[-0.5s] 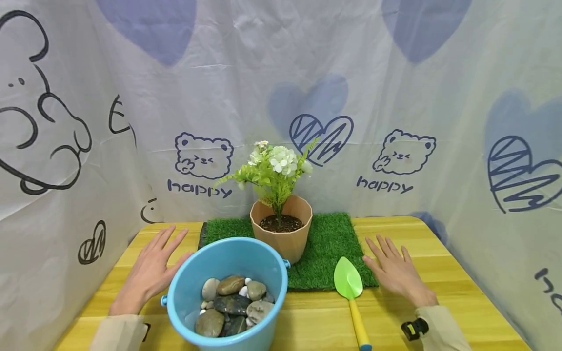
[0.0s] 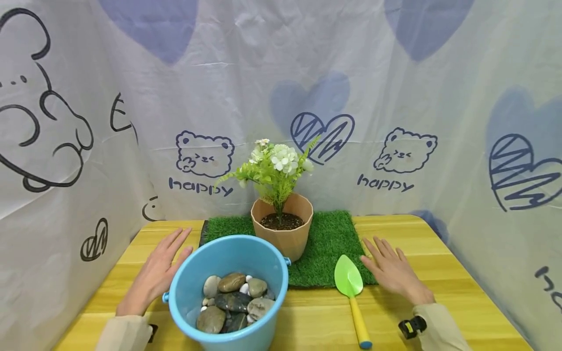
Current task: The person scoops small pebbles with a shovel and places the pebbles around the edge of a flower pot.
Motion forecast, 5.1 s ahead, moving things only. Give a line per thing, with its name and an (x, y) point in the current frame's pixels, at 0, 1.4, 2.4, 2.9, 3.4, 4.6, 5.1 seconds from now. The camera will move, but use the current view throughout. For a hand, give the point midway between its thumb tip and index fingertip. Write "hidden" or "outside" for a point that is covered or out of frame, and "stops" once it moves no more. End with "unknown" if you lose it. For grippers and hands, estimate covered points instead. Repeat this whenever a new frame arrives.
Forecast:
light blue plastic bucket: (229, 296) (230, 297) (236, 299) (245, 298) (255, 297) (275, 297) (282, 295)
left hand: (195, 235) (203, 251) (205, 249) (214, 249) (222, 248) (239, 247) (245, 246)

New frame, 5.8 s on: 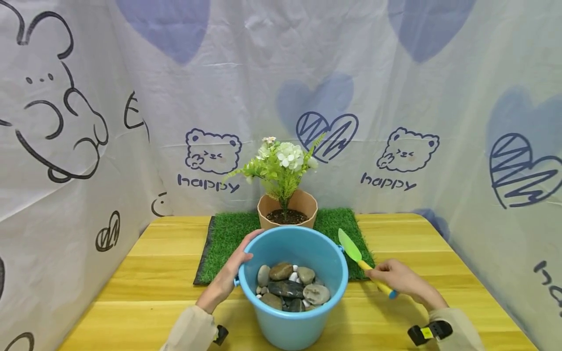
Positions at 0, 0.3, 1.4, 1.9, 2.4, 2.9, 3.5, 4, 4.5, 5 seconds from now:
green toy shovel with yellow handle: (363, 264) (366, 246) (335, 236) (334, 240) (336, 239) (331, 240) (328, 256) (326, 261) (323, 268) (317, 267)
right hand: (365, 272) (366, 256) (349, 227) (348, 237) (344, 240) (339, 240) (335, 253) (332, 256) (327, 260) (320, 262)

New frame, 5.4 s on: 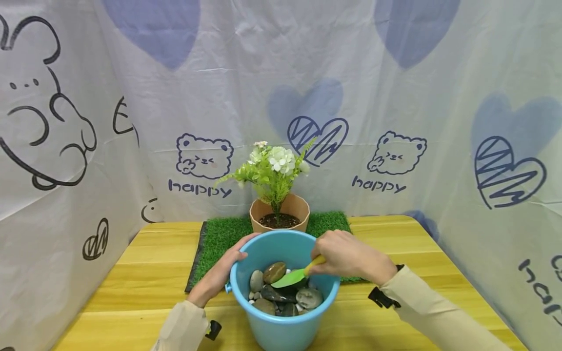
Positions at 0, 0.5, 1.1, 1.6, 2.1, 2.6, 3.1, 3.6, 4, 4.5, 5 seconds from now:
green toy shovel with yellow handle: (306, 270) (306, 269) (302, 262) (301, 259) (300, 259) (305, 256) (310, 253) (314, 249) (316, 243) (316, 228) (319, 216)
oblong brown pebble: (275, 272) (274, 268) (272, 265) (269, 261) (264, 261) (268, 257) (274, 255) (275, 248) (277, 241) (284, 219) (294, 206)
right hand: (307, 266) (313, 268) (308, 260) (307, 256) (307, 254) (313, 252) (319, 250) (322, 246) (326, 240) (326, 227) (322, 216)

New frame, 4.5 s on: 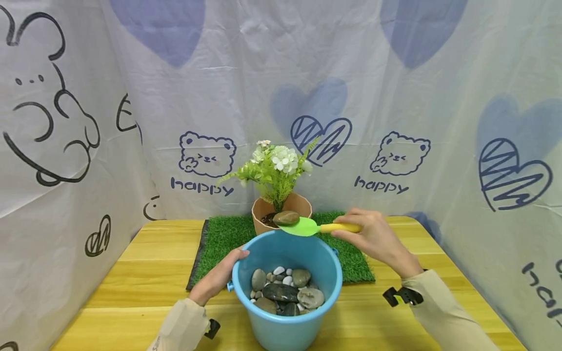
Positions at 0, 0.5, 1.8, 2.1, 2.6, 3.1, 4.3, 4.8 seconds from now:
green toy shovel with yellow handle: (319, 228) (322, 216) (305, 217) (299, 217) (296, 218) (295, 220) (294, 219) (300, 211)
oblong brown pebble: (286, 218) (296, 206) (281, 210) (273, 213) (271, 215) (271, 216) stops
right hand: (328, 227) (325, 216) (308, 216) (300, 216) (297, 216) (297, 216) (292, 217) (300, 211)

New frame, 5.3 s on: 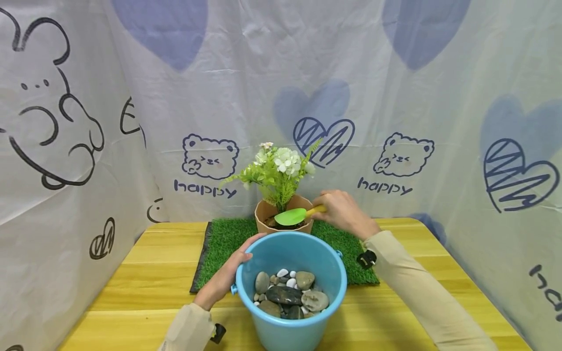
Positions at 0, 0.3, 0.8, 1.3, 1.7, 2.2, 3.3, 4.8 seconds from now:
green toy shovel with yellow handle: (306, 214) (307, 214) (309, 214) (308, 215) (305, 223) (304, 223) (312, 237) (316, 267)
right hand: (306, 212) (310, 213) (316, 213) (317, 214) (316, 222) (313, 226) (319, 237) (322, 257)

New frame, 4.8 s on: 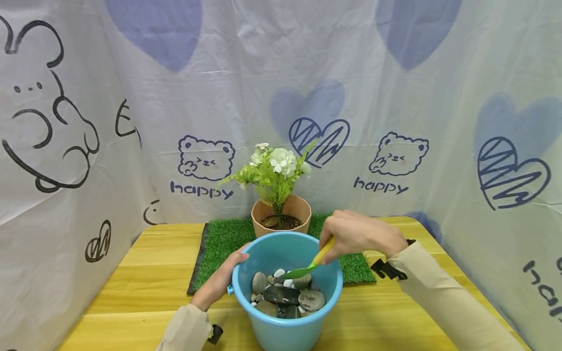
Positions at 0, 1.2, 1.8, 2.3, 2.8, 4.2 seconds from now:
round grey-tan pebble: (302, 281) (302, 281) (298, 277) (293, 275) (292, 274) (273, 271)

